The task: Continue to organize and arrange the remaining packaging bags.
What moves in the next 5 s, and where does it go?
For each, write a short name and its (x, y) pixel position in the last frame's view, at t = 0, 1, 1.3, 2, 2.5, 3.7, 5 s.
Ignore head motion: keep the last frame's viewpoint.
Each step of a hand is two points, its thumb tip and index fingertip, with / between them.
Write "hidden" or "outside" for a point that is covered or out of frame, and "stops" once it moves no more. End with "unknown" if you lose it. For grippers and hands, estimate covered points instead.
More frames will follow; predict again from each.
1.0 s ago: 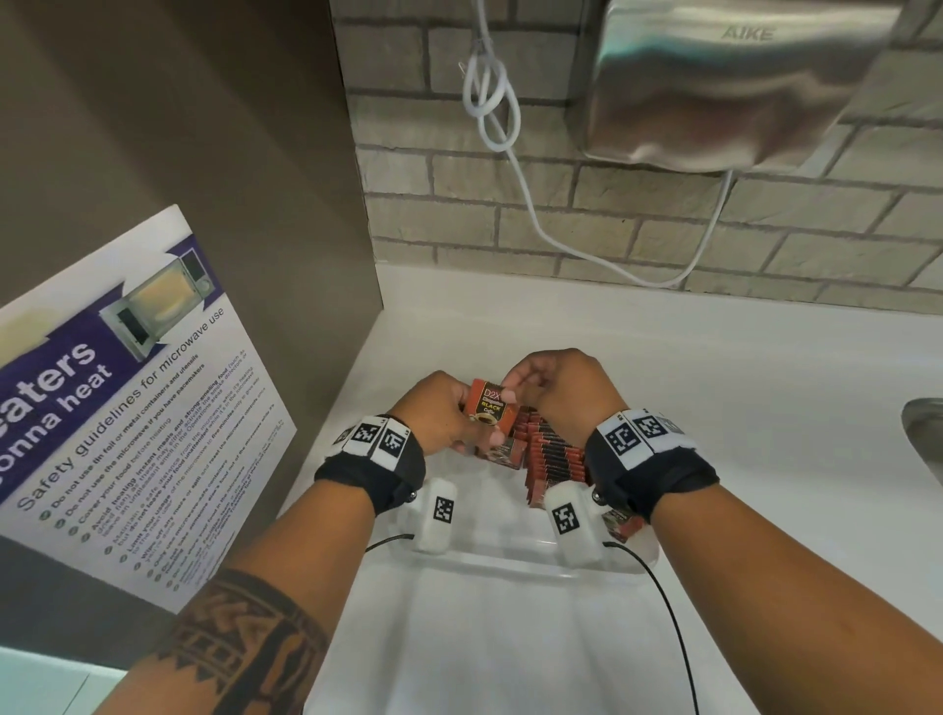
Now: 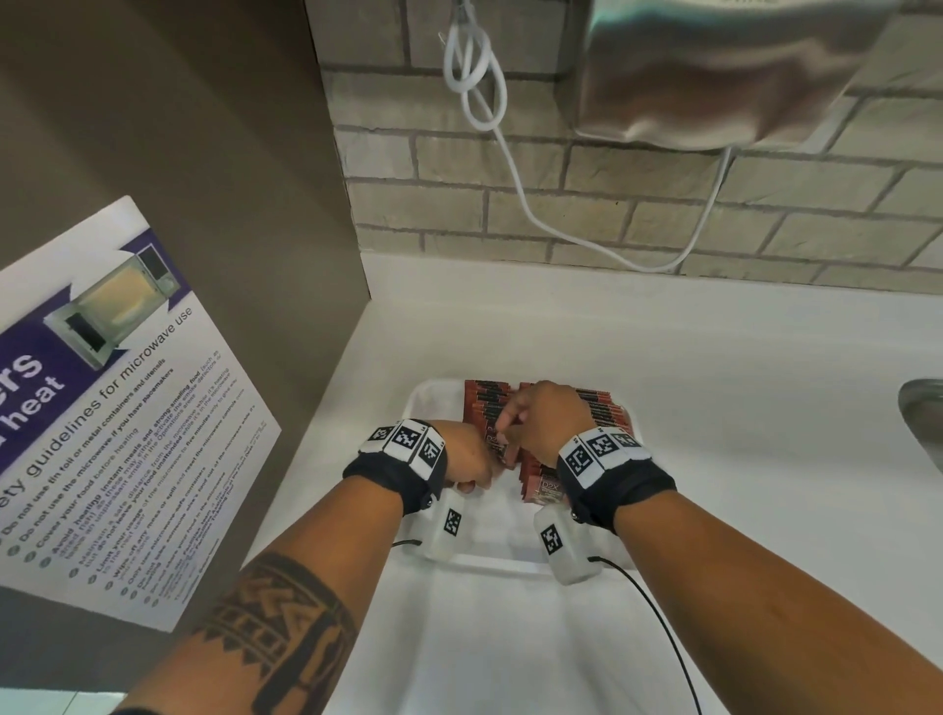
small orange-red packet: (497, 448) (496, 448) (504, 475) (504, 475) (504, 475) hidden (492, 445)
white plastic tray: (508, 486) (508, 486) (508, 486) (526, 482) (529, 480) (518, 481) (518, 481)
left hand: (479, 482)/(481, 481) (487, 477)/(479, 483) (449, 399)/(459, 408) (401, 429)/(419, 413) (399, 430)/(423, 408) (398, 452)/(433, 455) (466, 496)/(498, 473)
right hand: (506, 432)/(500, 432) (520, 408)/(517, 408) (633, 377)/(631, 383) (664, 474)/(647, 467) (662, 478)/(649, 474) (471, 504)/(471, 479) (502, 422)/(510, 417)

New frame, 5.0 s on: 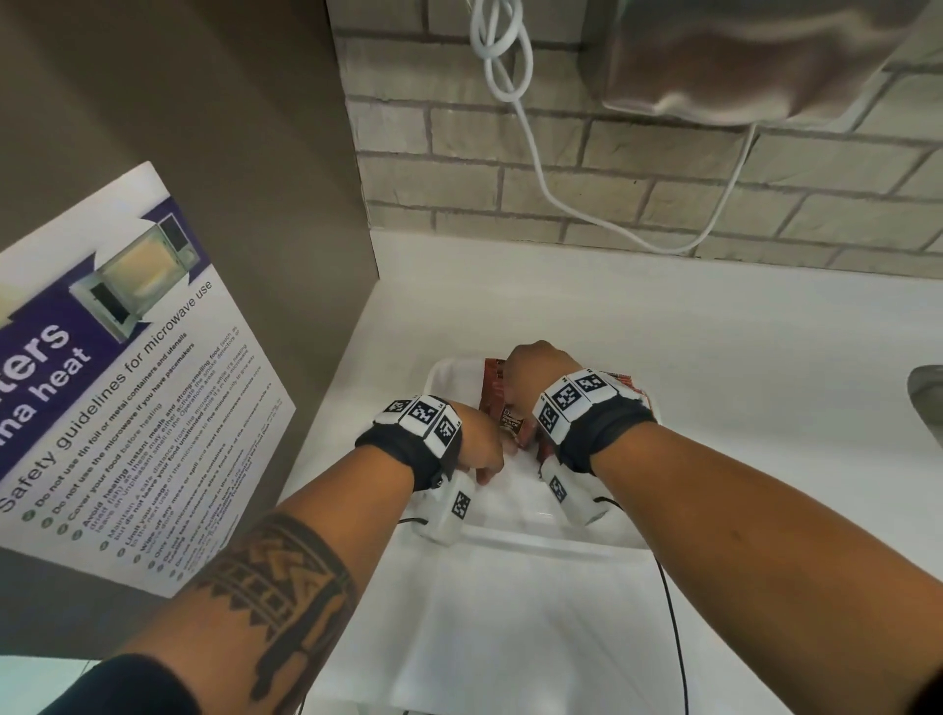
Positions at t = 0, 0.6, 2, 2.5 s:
left hand: (482, 475)/(512, 453) (493, 466)/(524, 450) (404, 420)/(422, 399) (401, 435)/(426, 404)
right hand: (518, 403)/(526, 397) (527, 407)/(535, 391) (679, 462)/(666, 456) (679, 459)/(665, 453)

